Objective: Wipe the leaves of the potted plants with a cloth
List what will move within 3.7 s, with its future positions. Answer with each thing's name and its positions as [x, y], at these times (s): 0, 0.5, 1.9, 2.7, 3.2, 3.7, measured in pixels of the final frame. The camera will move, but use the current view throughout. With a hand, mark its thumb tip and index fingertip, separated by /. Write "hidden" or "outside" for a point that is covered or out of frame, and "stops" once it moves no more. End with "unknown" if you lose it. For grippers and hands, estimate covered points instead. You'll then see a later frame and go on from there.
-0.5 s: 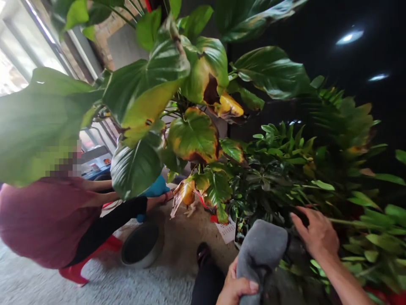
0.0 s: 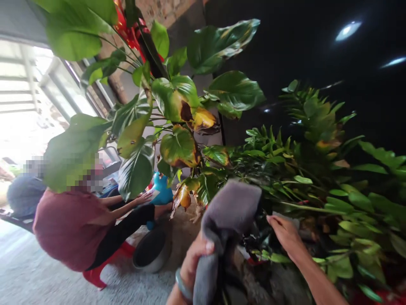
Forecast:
grey cloth: [246, 241] [251, 230] [242, 226] [260, 239] [249, 255] [226, 272]

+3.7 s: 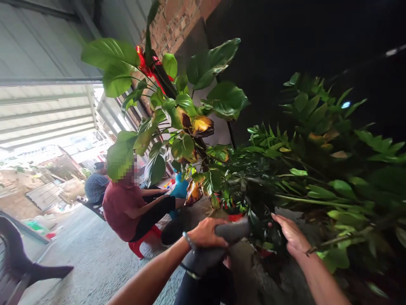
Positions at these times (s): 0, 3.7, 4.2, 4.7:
grey cloth: [219, 241] [232, 195] [228, 197] [212, 196]
left hand: [227, 241]/[229, 223] [233, 205]/[234, 187] [228, 205]/[229, 189] [215, 198]/[215, 188]

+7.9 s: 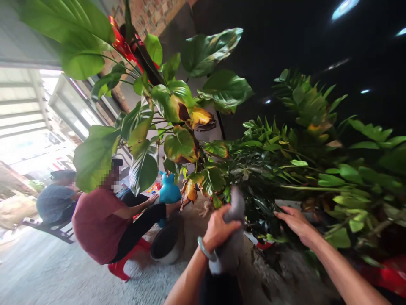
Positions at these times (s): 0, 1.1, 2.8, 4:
grey cloth: [232, 230] [253, 217] [251, 200] [223, 209]
left hand: [240, 224]/[235, 210] [257, 220]/[255, 199] [248, 212]/[244, 191] [227, 205]/[222, 190]

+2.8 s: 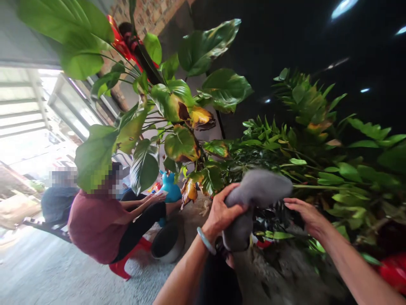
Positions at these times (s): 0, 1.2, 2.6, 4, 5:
grey cloth: [251, 199] [223, 208] [261, 177] [263, 207] [251, 186]
left hand: [248, 211]/[244, 190] [227, 203]/[222, 189] [255, 189]/[249, 168] [260, 215]/[258, 192] [245, 193]/[243, 173]

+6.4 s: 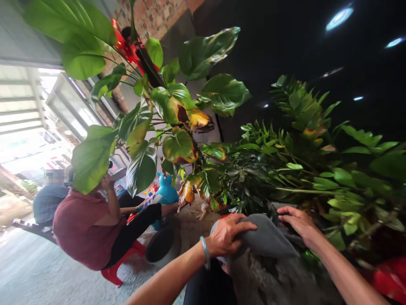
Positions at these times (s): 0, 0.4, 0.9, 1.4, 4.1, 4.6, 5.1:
grey cloth: [259, 236] [254, 203] [241, 195] [221, 188] [229, 202] [243, 200] [238, 217]
left hand: [239, 240]/[257, 226] [246, 213]/[255, 197] [238, 203]/[241, 186] [220, 191]/[217, 177] [226, 213]/[234, 206] [229, 216]/[235, 211] [226, 219]/[232, 212]
right hand: [280, 217]/[278, 213] [281, 216]/[279, 213] [279, 215]/[278, 212] [278, 215]/[276, 213] [226, 204]/[233, 207] [236, 200]/[244, 202] unknown

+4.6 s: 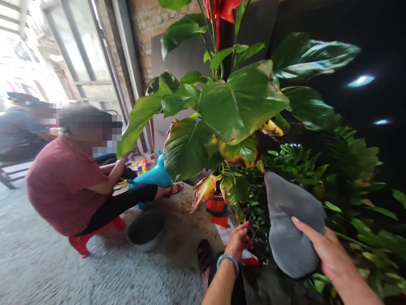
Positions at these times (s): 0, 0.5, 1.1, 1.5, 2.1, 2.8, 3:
grey cloth: [293, 225] [284, 241] [273, 260] [272, 210] [291, 231] [329, 270] [315, 232]

